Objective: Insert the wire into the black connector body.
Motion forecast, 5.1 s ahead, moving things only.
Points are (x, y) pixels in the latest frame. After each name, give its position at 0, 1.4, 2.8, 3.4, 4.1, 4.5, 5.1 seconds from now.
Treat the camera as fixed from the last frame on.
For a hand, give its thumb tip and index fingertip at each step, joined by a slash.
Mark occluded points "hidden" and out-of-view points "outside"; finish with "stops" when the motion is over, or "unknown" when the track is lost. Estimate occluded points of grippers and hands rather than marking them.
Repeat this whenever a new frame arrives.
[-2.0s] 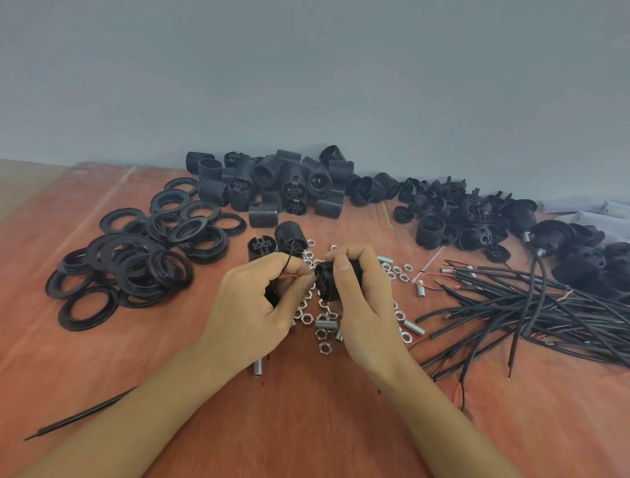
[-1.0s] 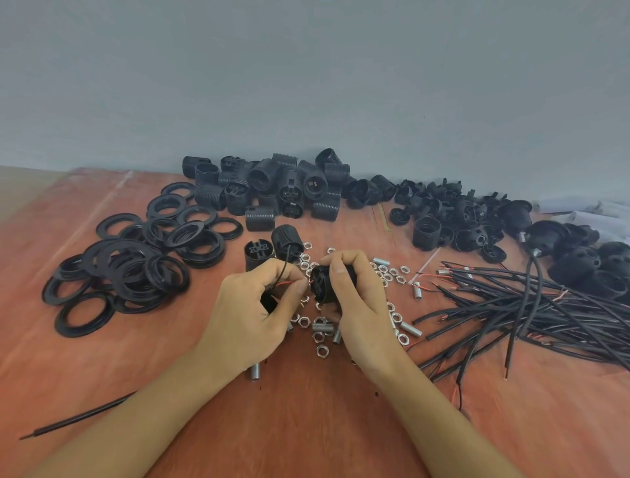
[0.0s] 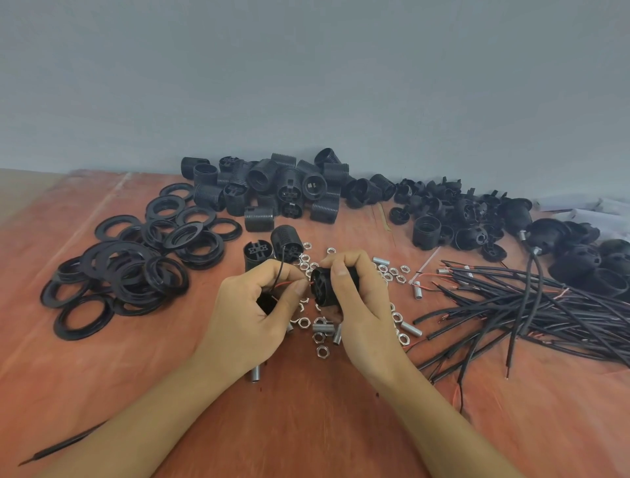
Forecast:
black two-core cable: (87, 434) hidden hidden (35, 463) (76, 429) (86, 420) (105, 408)
black domed housing cap: (267, 302) (256, 282) (271, 299) stops
left hand: (305, 280)/(310, 282) (294, 258)/(291, 236) (305, 280)/(309, 280) (303, 281)/(304, 283) (303, 282)/(305, 284) (302, 283)/(305, 287) (300, 275)/(301, 281)
right hand: (333, 262)/(316, 273) (337, 252)/(325, 263) (338, 252)/(322, 265) (335, 252)/(322, 270) (327, 252)/(329, 277) (325, 253)/(327, 277) (330, 249)/(326, 275)

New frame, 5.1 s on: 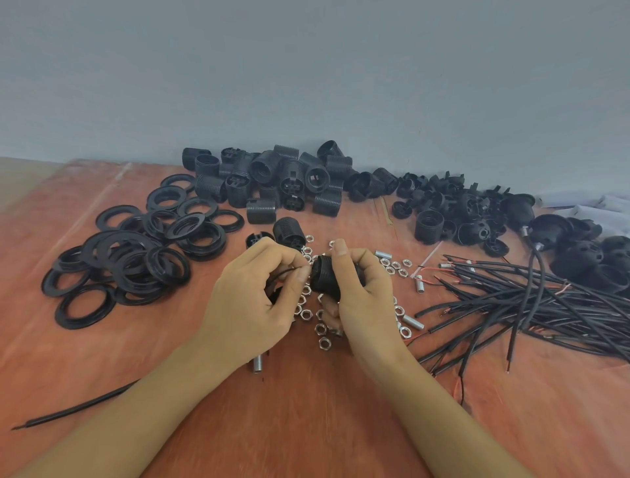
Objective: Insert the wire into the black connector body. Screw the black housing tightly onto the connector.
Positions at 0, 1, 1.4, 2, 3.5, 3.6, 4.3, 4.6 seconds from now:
black threaded connector body: (331, 276) (338, 273) (338, 275) (339, 282) (336, 280) (338, 276) (338, 279) (341, 266)
black two-core cable: (108, 396) (117, 390) (124, 387) (129, 386) (92, 414) (84, 419) (120, 391) (110, 399)
left hand: (304, 266)/(304, 273) (308, 270)/(310, 271) (310, 275)/(312, 278) (312, 279)/(314, 278) (307, 278)/(311, 276) (308, 275)/(313, 271) (306, 276)/(311, 275) (314, 269)/(314, 258)
right hand: (333, 241)/(329, 267) (339, 242)/(331, 262) (337, 245)/(330, 266) (335, 250)/(329, 271) (334, 250)/(328, 269) (338, 245)/(331, 267) (340, 250)/(331, 269) (342, 238)/(328, 254)

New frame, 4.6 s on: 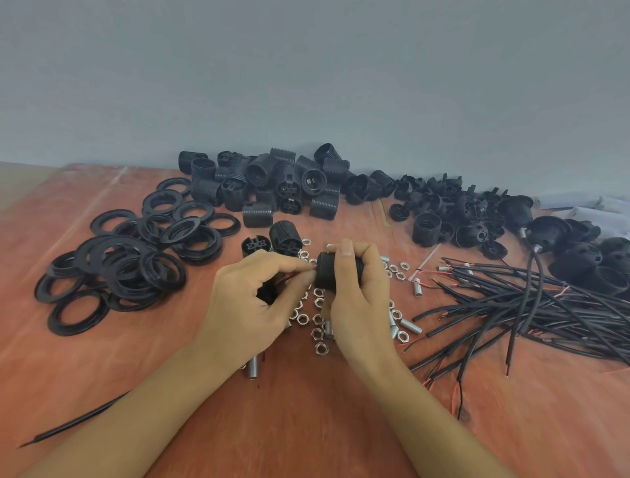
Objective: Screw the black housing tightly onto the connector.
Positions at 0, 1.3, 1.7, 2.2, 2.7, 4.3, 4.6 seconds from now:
black threaded connector body: (337, 271) (341, 254) (334, 258) (327, 265) (334, 282) hidden (265, 214)
black two-core cable: (100, 409) (37, 453) (50, 440) (65, 424) (207, 374) hidden (199, 344)
black domed housing cap: (268, 291) (306, 278) (308, 274) (308, 282) (309, 286) hidden (250, 238)
black plastic ring: (181, 231) (181, 231) (181, 231) (181, 231) (181, 231) hidden (289, 169)
left hand: (310, 274)/(310, 262) (331, 293)/(319, 264) (325, 286)/(330, 253) (321, 272)/(332, 261) (312, 287)/(329, 280) unknown
right hand: (338, 242)/(324, 258) (365, 251)/(338, 228) (361, 253)/(332, 228) (336, 250)/(318, 232) (339, 243)/(339, 282) unknown

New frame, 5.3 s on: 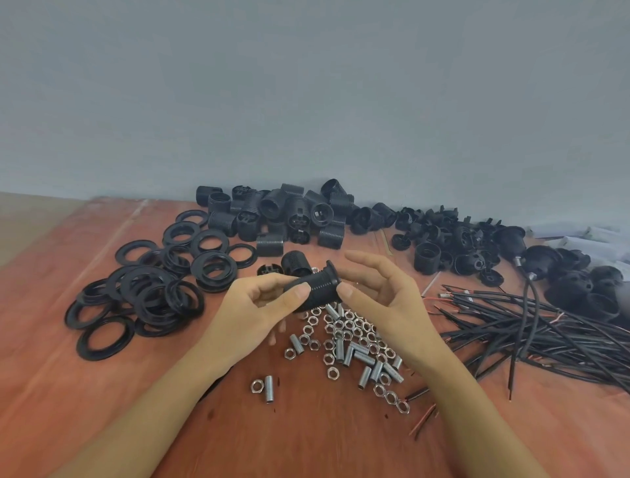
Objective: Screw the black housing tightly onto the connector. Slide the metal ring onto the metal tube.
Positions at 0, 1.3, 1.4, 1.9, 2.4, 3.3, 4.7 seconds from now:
black threaded connector body: (320, 287) (331, 302) (333, 302) (317, 280) (317, 276) (420, 246) (498, 218)
black two-core cable: (211, 388) (209, 387) (210, 386) (211, 381) (272, 351) (352, 313) hidden
black domed housing cap: (295, 295) (301, 304) (304, 304) (292, 285) (292, 284) (400, 254) hidden
black plastic ring: (334, 282) (344, 299) (347, 301) (328, 277) (326, 272) (426, 242) hidden
left hand: (304, 290)/(312, 284) (318, 313)/(323, 289) (322, 317)/(323, 283) (307, 297)/(307, 264) (310, 294)/(308, 260) (426, 409)/(431, 384) (286, 290)/(289, 291)
right hand: (342, 291)/(340, 260) (346, 286)/(337, 270) (353, 273)/(335, 281) (373, 255)/(348, 311) (333, 284)/(320, 291) (416, 232)/(396, 247) (480, 211)/(498, 188)

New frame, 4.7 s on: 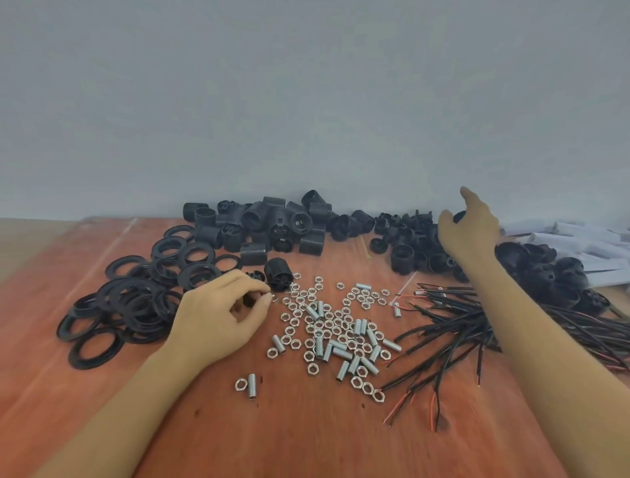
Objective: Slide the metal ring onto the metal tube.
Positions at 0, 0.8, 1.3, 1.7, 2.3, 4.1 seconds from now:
threaded metal tube: (312, 312) (312, 311) (308, 312) (309, 302) (313, 302) (298, 299)
left hand: (265, 293)/(269, 294) (225, 294)/(231, 272) (215, 293)/(233, 271) (294, 318)/(297, 308) (299, 328)/(299, 324) unknown
right hand: (446, 213)/(462, 190) (311, 311)/(313, 297) (309, 310)/(310, 303) (310, 302)/(315, 301) (311, 303)/(315, 302) (305, 306)/(298, 295)

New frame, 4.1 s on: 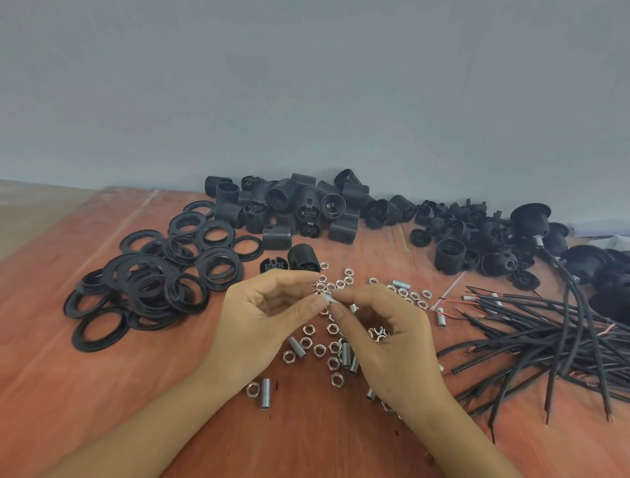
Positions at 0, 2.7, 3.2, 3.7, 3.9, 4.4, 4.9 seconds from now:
threaded metal tube: (328, 299) (335, 309) (339, 317) (340, 324) (332, 318) (331, 318) (331, 307)
metal hex nut: hidden hidden hidden (331, 321) (327, 317) (328, 318) (325, 306)
right hand: (333, 305)/(327, 292) (349, 286)/(343, 340) (348, 289)/(339, 339) (347, 288)/(341, 345) (336, 297)/(332, 345) (338, 302)/(339, 356) (372, 277)/(366, 318)

